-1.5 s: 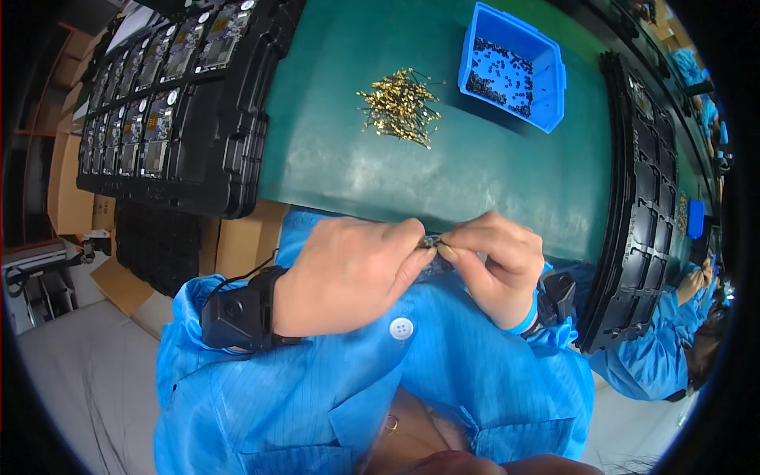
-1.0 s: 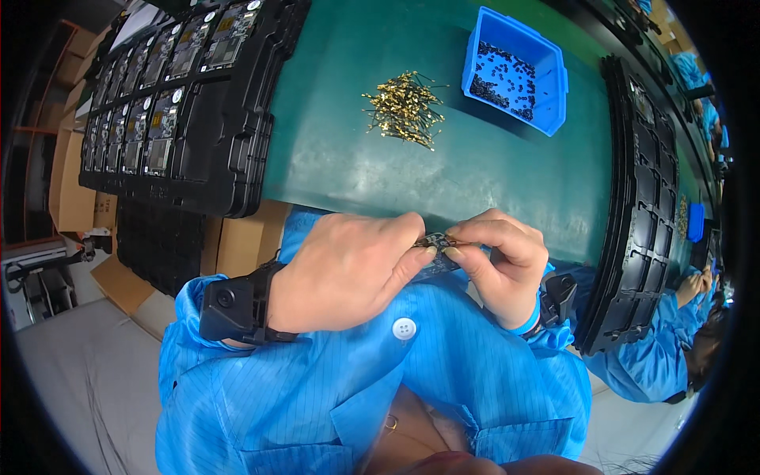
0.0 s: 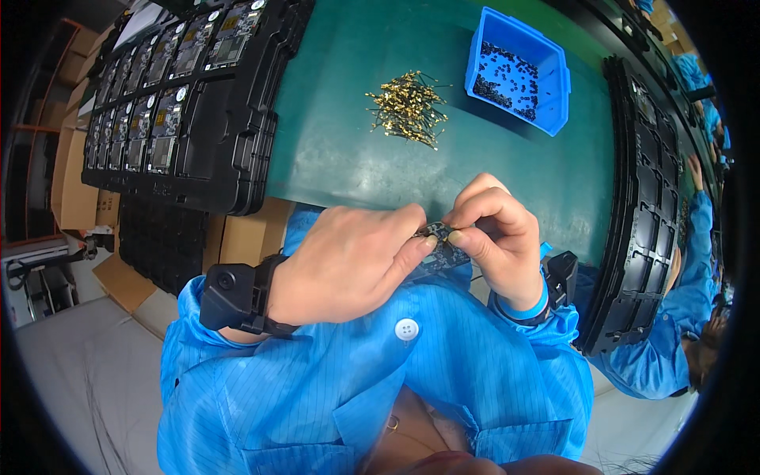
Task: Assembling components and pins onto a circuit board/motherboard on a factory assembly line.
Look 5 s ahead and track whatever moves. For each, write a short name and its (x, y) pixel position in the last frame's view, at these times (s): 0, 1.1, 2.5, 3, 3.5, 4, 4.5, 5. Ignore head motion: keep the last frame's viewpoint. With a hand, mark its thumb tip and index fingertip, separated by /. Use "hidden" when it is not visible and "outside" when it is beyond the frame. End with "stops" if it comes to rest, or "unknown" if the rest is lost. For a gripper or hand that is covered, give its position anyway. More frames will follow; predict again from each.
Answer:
dark circuit board: (435, 256) (437, 259) (437, 255) (440, 270) (439, 269) (439, 268) (416, 243) (424, 254)
short black cable with gold connectors: (450, 230) (449, 243) (448, 256) (448, 271) (449, 269) (449, 268) hidden hidden
left hand: (426, 248)/(402, 240) (425, 254)/(402, 243) (425, 269)/(408, 258) (425, 280)/(407, 270) (429, 283)/(406, 271) (430, 281)/(409, 272) (431, 215)/(408, 213) (430, 224)/(406, 223)
right hand: (447, 237)/(452, 228) (455, 254)/(459, 238) (450, 265)/(451, 246) (445, 277)/(447, 261) (447, 276)/(450, 259) (448, 275)/(448, 260) (448, 208)/(432, 194) (444, 208)/(431, 212)

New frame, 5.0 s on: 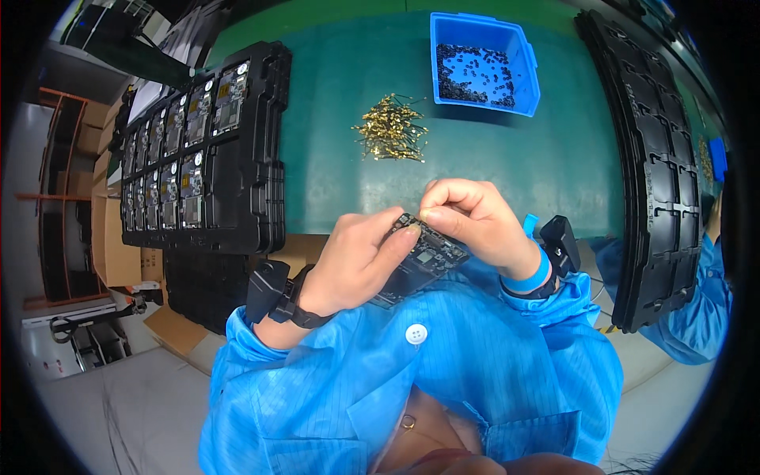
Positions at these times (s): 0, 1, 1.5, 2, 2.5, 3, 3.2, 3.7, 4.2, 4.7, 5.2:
dark circuit board: (418, 260) (415, 264) (414, 264) (422, 265) (418, 269) (418, 268) (422, 270) (366, 256) (348, 242) (334, 239) (337, 241)
left hand: (418, 232)/(402, 235) (417, 233)/(408, 236) (422, 236)/(410, 240) (422, 240)/(405, 242) (430, 242)/(429, 240) (427, 247)/(426, 237) (427, 254)/(425, 239) (384, 180)/(404, 231) (386, 210)/(410, 248) (351, 201)/(391, 237) (362, 208)/(391, 243)
right hand: (425, 215)/(416, 221) (430, 209)/(421, 219) (430, 217)/(422, 222) (431, 222)/(424, 230) (439, 227)/(432, 232) (438, 230)/(440, 236) (441, 234)/(438, 240) (453, 182)/(439, 139) (424, 221)/(412, 202) (424, 243)/(397, 194) (416, 208)/(413, 191)

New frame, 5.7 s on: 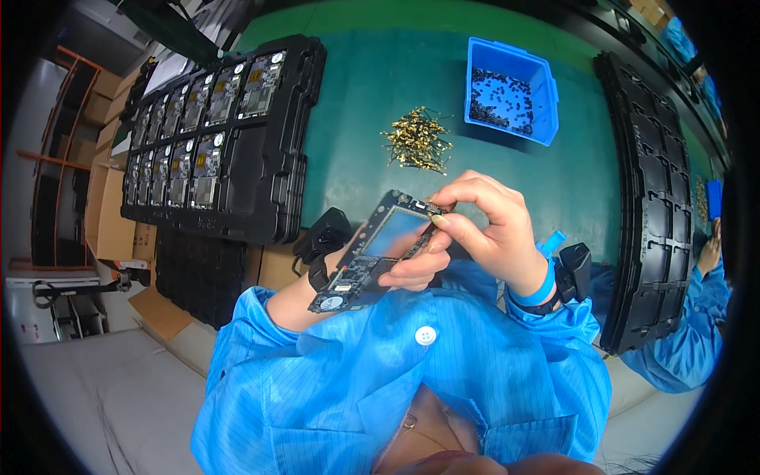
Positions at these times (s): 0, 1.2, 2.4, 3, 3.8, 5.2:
dark circuit board: (376, 251) (380, 265) (420, 270) (412, 264) (419, 272) (420, 272)
short black cable with gold connectors: (438, 210) (440, 227) (444, 236) (449, 227) (457, 239) (463, 244)
left hand: (412, 213)/(431, 253) (434, 217)/(435, 267) (429, 253)/(435, 234) (434, 233)/(427, 226) (448, 230)/(438, 236) (446, 231)/(437, 237)
right hand: (441, 220)/(438, 201) (443, 231)/(440, 220) (447, 240)/(453, 228) (458, 241)/(455, 224) (466, 251)/(467, 242) (469, 253)/(469, 240)

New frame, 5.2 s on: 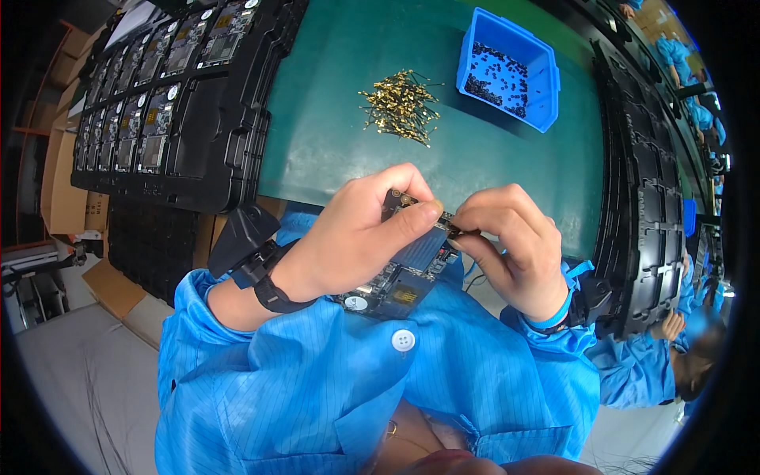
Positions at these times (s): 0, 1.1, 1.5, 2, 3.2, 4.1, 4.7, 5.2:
left hand: (439, 213)/(424, 218) (440, 217)/(429, 220) (439, 230)/(433, 221) (436, 235)/(425, 221) (437, 239)/(432, 231) (436, 235)/(433, 228) (437, 236)/(435, 228) (437, 242)/(433, 231)
right hand: (460, 240)/(464, 226) (480, 247)/(468, 222) (481, 251)/(466, 223) (471, 236)/(470, 219) (466, 230)/(470, 219) (467, 225)/(476, 218) (476, 230)/(481, 221) (478, 235)/(486, 220)

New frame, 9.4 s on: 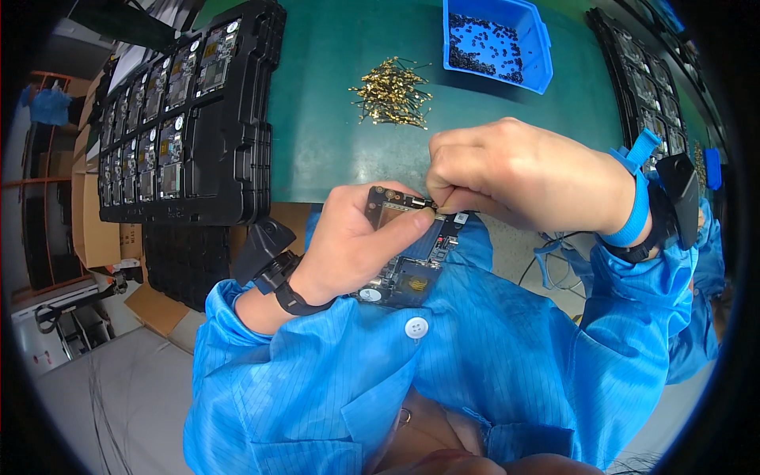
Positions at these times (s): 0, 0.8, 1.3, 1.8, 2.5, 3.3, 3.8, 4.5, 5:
right hand: (468, 207)/(459, 198) (460, 215)/(459, 196) (461, 225)/(450, 208) (457, 225)/(451, 213) (467, 221)/(458, 187) (462, 231)/(459, 225) (461, 237)/(450, 223) stops

